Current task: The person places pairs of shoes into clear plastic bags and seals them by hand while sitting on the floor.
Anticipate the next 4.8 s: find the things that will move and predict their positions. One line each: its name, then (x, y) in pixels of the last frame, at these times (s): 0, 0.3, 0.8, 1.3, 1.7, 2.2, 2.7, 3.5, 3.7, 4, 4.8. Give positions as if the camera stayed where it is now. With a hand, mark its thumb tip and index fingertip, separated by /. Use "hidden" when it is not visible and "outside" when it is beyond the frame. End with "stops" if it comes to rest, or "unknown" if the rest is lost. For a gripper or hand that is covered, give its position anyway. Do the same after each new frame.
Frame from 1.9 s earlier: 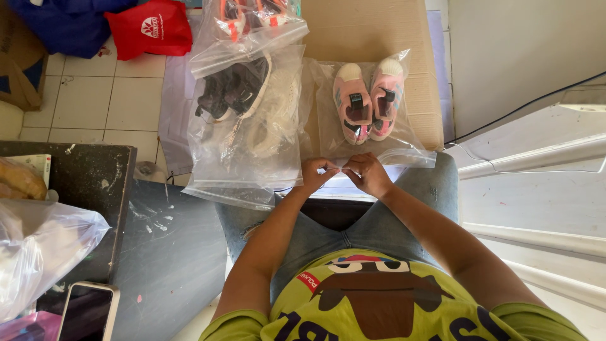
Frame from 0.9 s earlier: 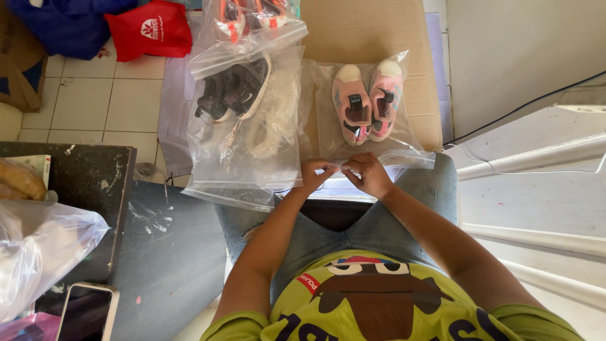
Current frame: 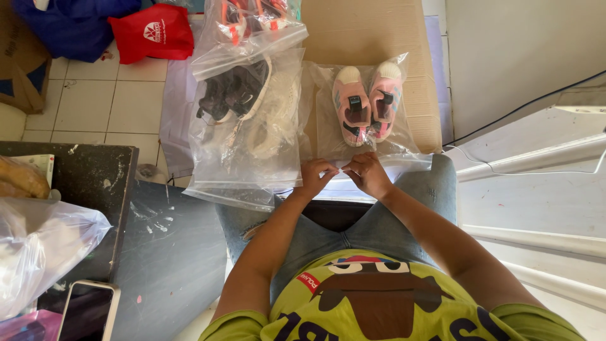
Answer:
left hand: (340, 171)/(340, 171) (340, 173)/(339, 172) (342, 173)/(339, 173) (341, 173)/(339, 172) (340, 172)/(337, 170) (343, 173)/(338, 174) (344, 174)/(339, 177) (348, 182)/(342, 182) (346, 180)/(340, 181) (344, 180)/(340, 179) (342, 179)/(339, 178)
right hand: (343, 171)/(345, 171) (344, 174)/(345, 173) (342, 173)/(344, 173) (344, 173)/(344, 172) (347, 170)/(345, 170) (347, 174)/(346, 172) (355, 178)/(354, 176) (350, 180)/(352, 182) (351, 179)/(351, 179) (350, 177)/(349, 176) (355, 177)/(351, 174)

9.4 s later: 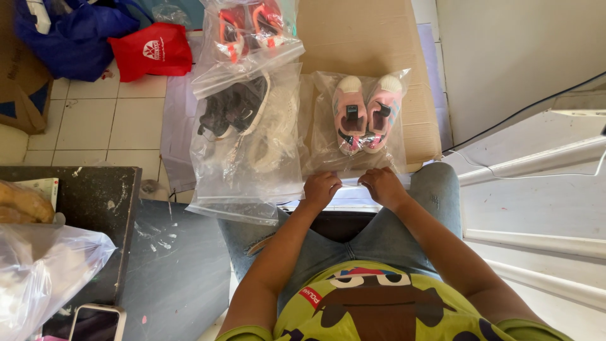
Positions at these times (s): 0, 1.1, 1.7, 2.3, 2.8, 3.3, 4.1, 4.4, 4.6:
right hand: (362, 183)/(361, 183) (368, 177)/(367, 175) (362, 177)/(362, 176) (377, 183)/(377, 179) (377, 176)/(376, 175) (373, 176)/(373, 177) (368, 182)/(369, 182) (378, 180)/(380, 176) (383, 180)/(390, 176)

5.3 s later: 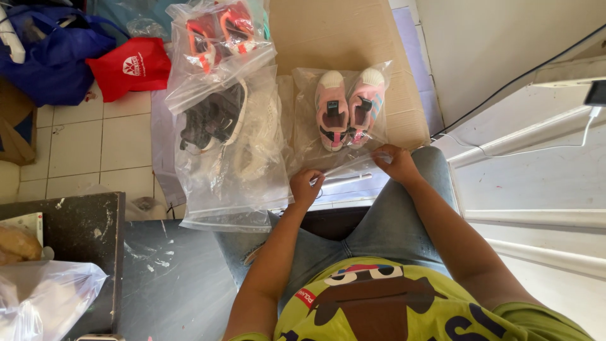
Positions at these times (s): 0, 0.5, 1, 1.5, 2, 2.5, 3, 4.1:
right hand: (373, 159)/(372, 154) (377, 153)/(388, 158) (380, 145)/(377, 151) (381, 147)/(379, 147) (377, 147)/(377, 149) (372, 150)/(380, 157) (370, 149)/(377, 155) (379, 146)/(377, 151)

